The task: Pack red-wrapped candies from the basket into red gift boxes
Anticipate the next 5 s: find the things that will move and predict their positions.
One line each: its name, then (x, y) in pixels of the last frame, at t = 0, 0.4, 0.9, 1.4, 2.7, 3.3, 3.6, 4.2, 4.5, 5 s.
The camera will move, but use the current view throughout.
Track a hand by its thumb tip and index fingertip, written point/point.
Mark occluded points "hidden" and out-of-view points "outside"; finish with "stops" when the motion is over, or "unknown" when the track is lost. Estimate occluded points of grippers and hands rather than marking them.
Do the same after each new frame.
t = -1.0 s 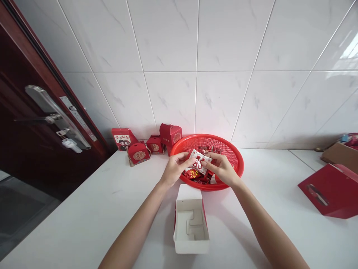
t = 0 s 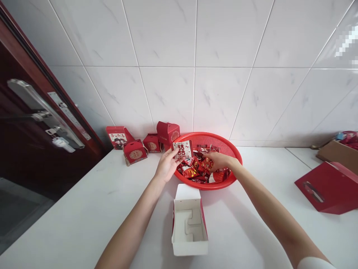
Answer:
white candy packet with red print: (183, 150) (185, 152) (190, 155) (196, 166) (190, 157) (191, 159) (191, 160) (190, 166) stops
red and orange snack packet: (209, 161) (210, 158) (211, 150) (205, 154) (189, 144) (190, 146) (191, 147) (194, 152) stops
dark red candy packet with white label: hidden hidden hidden hidden (208, 163) (207, 157) (210, 153) (204, 157) (202, 156) (197, 150)
left hand: (180, 148)/(177, 148) (183, 150)/(180, 148) (188, 154)/(183, 143) (193, 159)/(192, 165) (186, 149)/(185, 151) (187, 149)/(187, 152) (188, 150)/(188, 153) (193, 155)/(194, 158) (198, 159)/(193, 164) (192, 153)/(185, 164)

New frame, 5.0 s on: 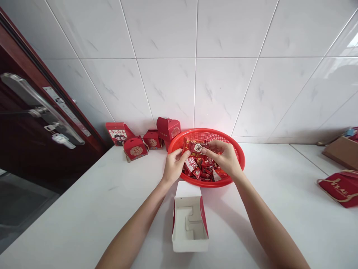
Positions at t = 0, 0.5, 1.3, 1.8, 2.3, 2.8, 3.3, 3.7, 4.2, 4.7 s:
red and orange snack packet: (193, 150) (193, 149) (197, 158) (196, 158) (196, 158) (197, 159) (195, 157) stops
left hand: (192, 150)/(186, 161) (192, 151)/(189, 159) (194, 152)/(193, 155) (192, 151)/(189, 158) (193, 152)/(189, 158) (194, 153)/(191, 153) (190, 151)/(187, 152) stops
right hand: (200, 148)/(203, 149) (206, 144)/(208, 148) (201, 148)/(205, 152) (205, 150)/(207, 148) (205, 145)/(205, 150) (205, 143)/(206, 150) (212, 141)/(208, 141) (215, 161)/(211, 163) (208, 165)/(205, 158) (203, 144)/(210, 143)

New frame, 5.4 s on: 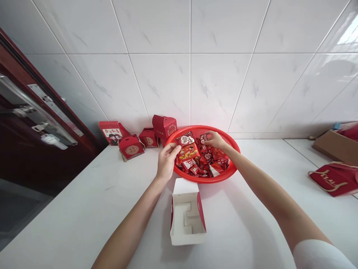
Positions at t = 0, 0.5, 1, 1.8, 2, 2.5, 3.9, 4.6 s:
red and orange snack packet: (188, 152) (188, 152) (188, 152) (189, 160) stops
small red-wrapped candy: (204, 139) (204, 139) (206, 139) (187, 148) stops
left hand: (183, 146)/(181, 147) (183, 146)/(180, 147) (183, 146)/(180, 148) (188, 150)/(186, 153) (187, 149)/(186, 153) (186, 148)/(184, 153) (185, 149)/(185, 152) (185, 149)/(182, 155)
right hand: (202, 144)/(203, 136) (204, 144)/(206, 142) (202, 132)/(203, 129) (191, 141)/(190, 141) (187, 144)/(187, 144) (188, 145)/(191, 144) (189, 150)/(189, 147) (187, 152)/(190, 149)

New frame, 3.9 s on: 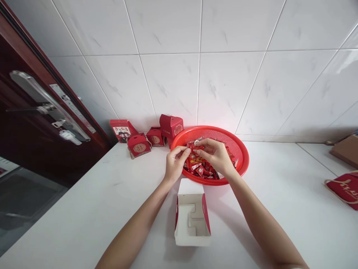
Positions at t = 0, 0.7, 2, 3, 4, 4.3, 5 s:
right hand: (195, 150)/(195, 148) (194, 153)/(197, 149) (194, 153)/(200, 146) (190, 156)/(203, 161) (196, 149)/(203, 153) (198, 149)/(202, 151) (217, 158)/(208, 157)

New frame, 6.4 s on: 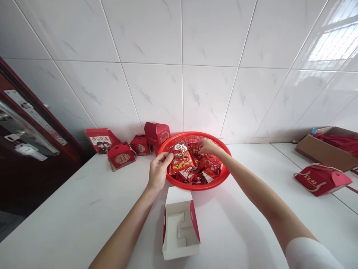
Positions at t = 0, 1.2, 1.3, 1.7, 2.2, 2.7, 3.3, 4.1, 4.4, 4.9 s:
right hand: (202, 155)/(199, 152) (205, 166)/(203, 158) (203, 164)/(204, 157) (196, 144)/(200, 146) (203, 147)/(200, 145) (197, 156)/(196, 156) (199, 142)/(204, 142) (207, 147)/(206, 146) (202, 160)/(203, 158) (204, 149)/(200, 149)

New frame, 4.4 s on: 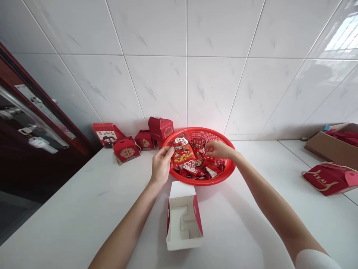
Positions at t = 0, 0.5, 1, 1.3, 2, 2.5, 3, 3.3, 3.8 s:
red, white and yellow candy packet: (213, 170) (213, 170) (210, 168) (211, 149) (214, 145) (214, 145) (214, 145) (214, 145) hidden
right hand: (206, 155)/(206, 154) (208, 145)/(203, 144) (209, 175)/(205, 165) (211, 156)/(204, 148) (207, 170)/(205, 170) (207, 173)/(203, 168) (207, 176)/(209, 171) (211, 174)/(203, 170) (203, 150)/(201, 147)

